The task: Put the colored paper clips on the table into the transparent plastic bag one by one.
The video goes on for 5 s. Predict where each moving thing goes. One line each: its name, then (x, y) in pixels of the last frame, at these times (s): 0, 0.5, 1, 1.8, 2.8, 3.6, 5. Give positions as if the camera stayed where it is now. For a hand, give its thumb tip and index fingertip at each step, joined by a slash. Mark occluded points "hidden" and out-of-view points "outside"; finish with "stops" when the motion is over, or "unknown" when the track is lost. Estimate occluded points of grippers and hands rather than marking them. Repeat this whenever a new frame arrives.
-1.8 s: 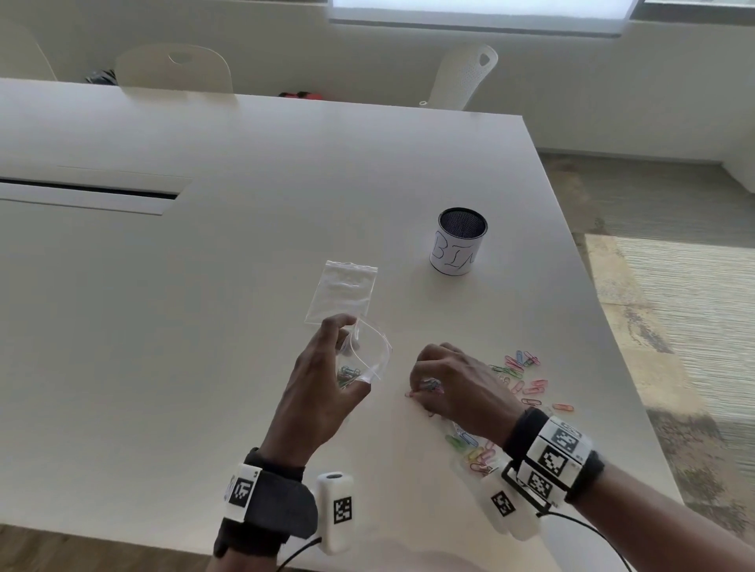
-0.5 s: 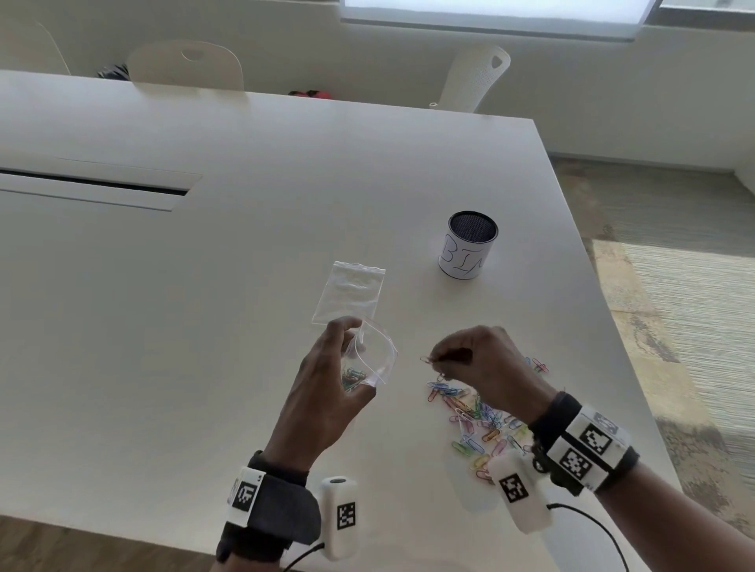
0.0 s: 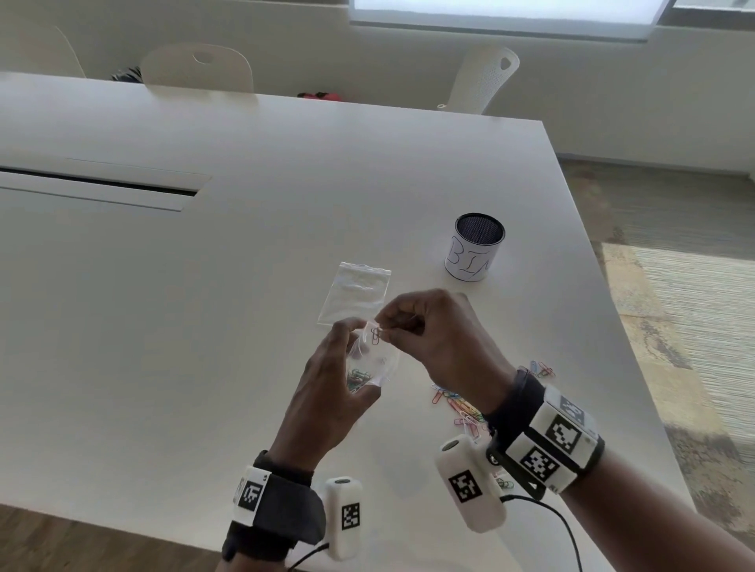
clear zip bag with paper clips: (372, 359) (377, 358) (391, 363) (401, 366) stops
bunch of dark paper clips: hidden hidden hidden (492, 386) (426, 345) hidden hidden
left hand: (374, 384)/(367, 329) (376, 385)/(371, 330) (388, 392)/(387, 336) (394, 394)/(398, 337) (404, 392)/(405, 336) (406, 386)/(405, 330) (401, 387)/(400, 333)
right hand: (385, 334)/(382, 328) (430, 339)/(422, 336) (559, 361)/(545, 340) (481, 396)/(480, 386) (431, 352)/(437, 344) (437, 390)/(433, 376) (468, 391)/(463, 386)

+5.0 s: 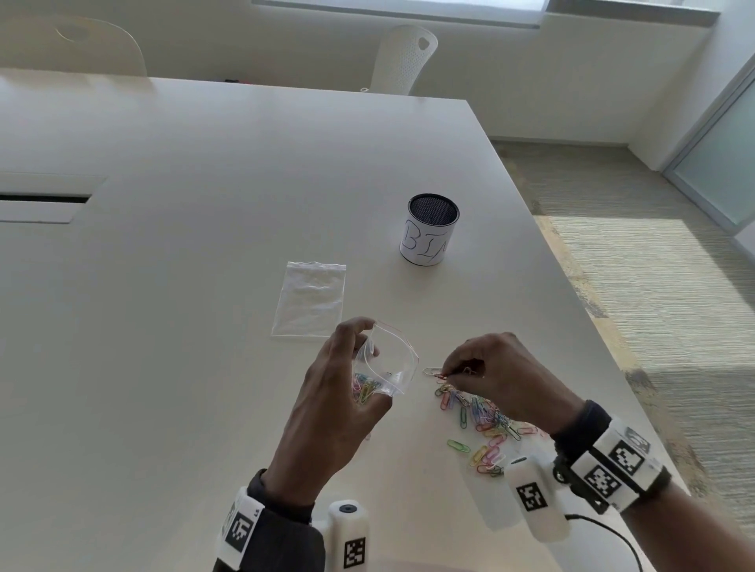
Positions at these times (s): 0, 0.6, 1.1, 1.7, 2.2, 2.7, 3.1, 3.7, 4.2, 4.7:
clear zip bag with paper clips: (383, 364) (382, 364) (374, 367) (388, 360) (398, 364) (399, 366) (407, 376) (411, 385) (400, 391) (394, 390)
bunch of blue and orange paper clips: (446, 374) (400, 335) (382, 349) hidden hidden hidden hidden hidden hidden hidden
bunch of colored paper clips: hidden hidden hidden hidden hidden (489, 398) (489, 397) (462, 366) (420, 374) hidden
left hand: (384, 392)/(375, 333) (384, 392)/(375, 334) (379, 393)/(373, 333) (395, 391)/(378, 327) (406, 395)/(393, 333) (406, 396)/(392, 334) (414, 405)/(400, 342) (423, 413)/(405, 351) (419, 410)/(402, 349) (416, 412)/(412, 356)
right hand: (451, 381)/(445, 377) (408, 332)/(403, 319) (393, 338)/(380, 330) (515, 343)/(513, 332) (492, 378)/(490, 374) (474, 411)/(472, 387) (497, 394)/(489, 391) (464, 352)/(464, 339) (428, 371)/(414, 365) (404, 402)/(396, 383)

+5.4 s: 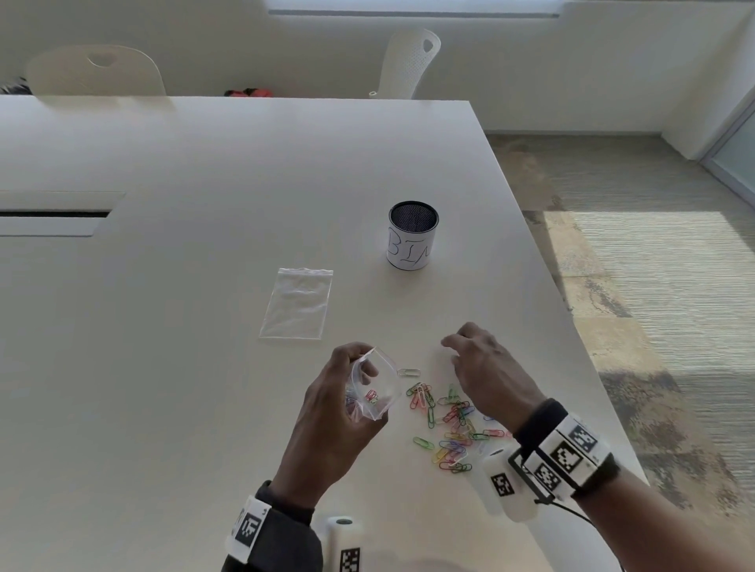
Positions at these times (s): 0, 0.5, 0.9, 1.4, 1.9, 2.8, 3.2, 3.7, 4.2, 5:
bunch of colored paper clips: hidden hidden hidden (434, 398) (423, 399) (378, 369) (379, 363) hidden hidden hidden
right hand: (458, 356)/(442, 346) (461, 358)/(440, 349) (406, 385)/(399, 363) (427, 424)/(411, 386) (438, 393)/(434, 404) (381, 373)/(380, 369) (387, 372)/(381, 363) (429, 368)/(418, 358) (429, 416)/(429, 414) (441, 402)/(445, 413)

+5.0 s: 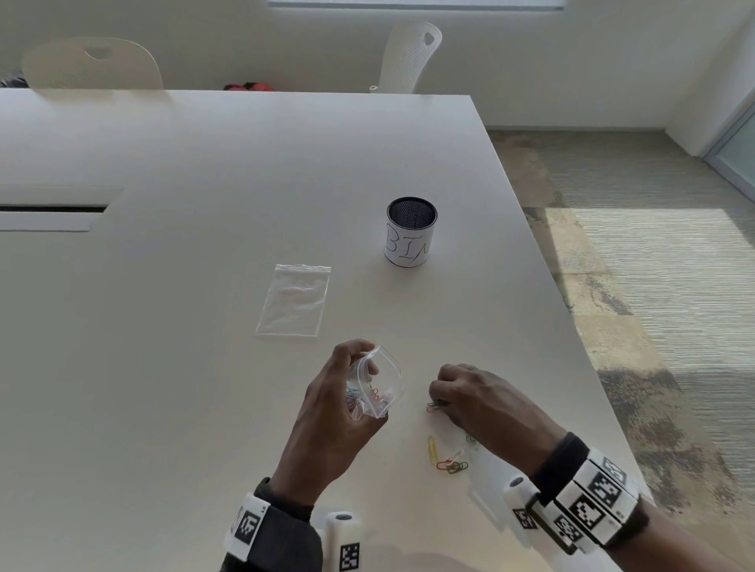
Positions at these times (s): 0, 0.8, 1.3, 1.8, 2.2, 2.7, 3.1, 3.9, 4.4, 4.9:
bunch of colored paper clips: (438, 405) (420, 348) (370, 380) hidden hidden hidden hidden hidden hidden hidden
bunch of colored paper clips: hidden hidden hidden (462, 412) (477, 417) (446, 403) (442, 408) (400, 377) hidden hidden
right hand: (438, 400)/(441, 411) (430, 357)/(425, 347) (377, 381)/(364, 375) (489, 409)/(496, 368) (478, 437)/(484, 405) (436, 439)/(430, 376) (447, 410)/(442, 415) (409, 384)/(405, 374) (417, 361)/(412, 353) (404, 436)/(427, 399)

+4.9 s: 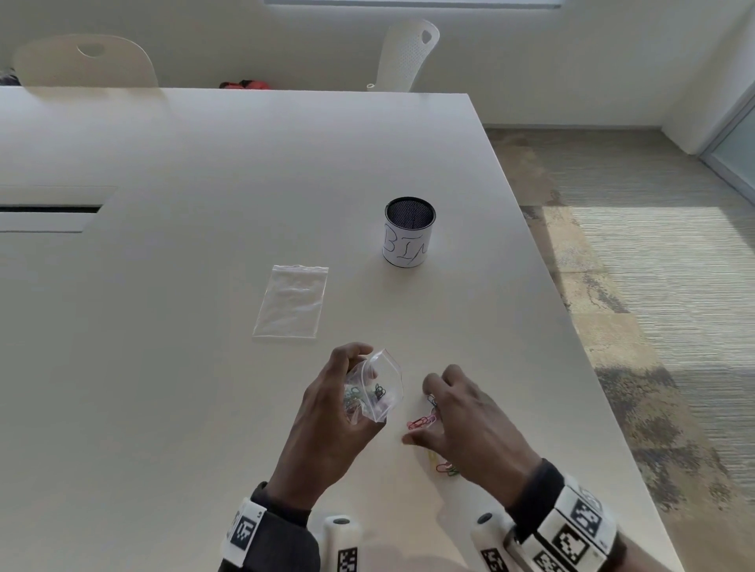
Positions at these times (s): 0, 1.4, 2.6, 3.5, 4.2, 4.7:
bunch of colored paper clips: (429, 413) (375, 380) hidden hidden hidden hidden
bunch of pink and dark paper clips: hidden hidden (438, 411) (431, 405) (376, 376) hidden
right hand: (403, 439)/(426, 401) (382, 378)/(377, 374) (421, 456)/(432, 373) (445, 403)/(433, 411) (381, 377)/(370, 373) (430, 341)/(421, 336)

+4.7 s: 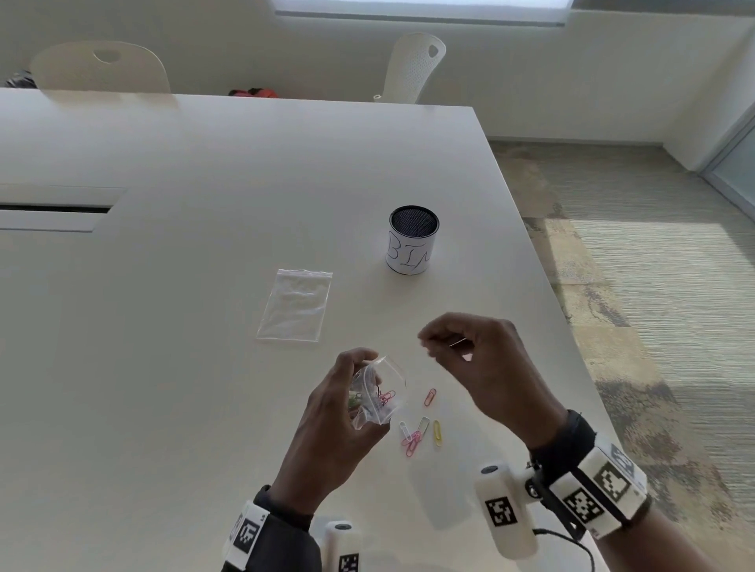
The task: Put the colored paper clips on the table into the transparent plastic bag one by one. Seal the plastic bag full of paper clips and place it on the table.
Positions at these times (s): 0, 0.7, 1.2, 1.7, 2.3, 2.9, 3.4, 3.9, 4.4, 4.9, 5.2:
clear zip bag with paper clips: (376, 393) (376, 392) (373, 390) (374, 391) (371, 392) (376, 391) (376, 391) (374, 393) (358, 389) (369, 376) (371, 367)
bunch of red and pink paper clips: (415, 440) (414, 434) (411, 436) (412, 436) (384, 387) (382, 389) (382, 392) (382, 395) hidden hidden hidden
pale paper clip: hidden hidden hidden hidden (432, 438) (432, 438) (433, 437) (398, 374) hidden hidden hidden
left hand: (394, 415)/(379, 363) (391, 415)/(376, 362) (391, 414)/(374, 360) (390, 417)/(375, 361) (387, 416)/(374, 361) (387, 418)/(375, 362) (387, 417)/(375, 363) (387, 417)/(374, 365) (372, 408)/(363, 357) (326, 358)/(322, 322) (349, 356)/(348, 339)
right hand: (431, 347)/(423, 342) (426, 449)/(417, 416) (409, 446)/(401, 437) (419, 431)/(413, 435) (390, 380)/(394, 377) (434, 426)/(422, 422) (436, 433)/(430, 434) (400, 382)/(409, 382) (355, 412)/(358, 409) (376, 353)/(376, 359) (392, 337)/(385, 340)

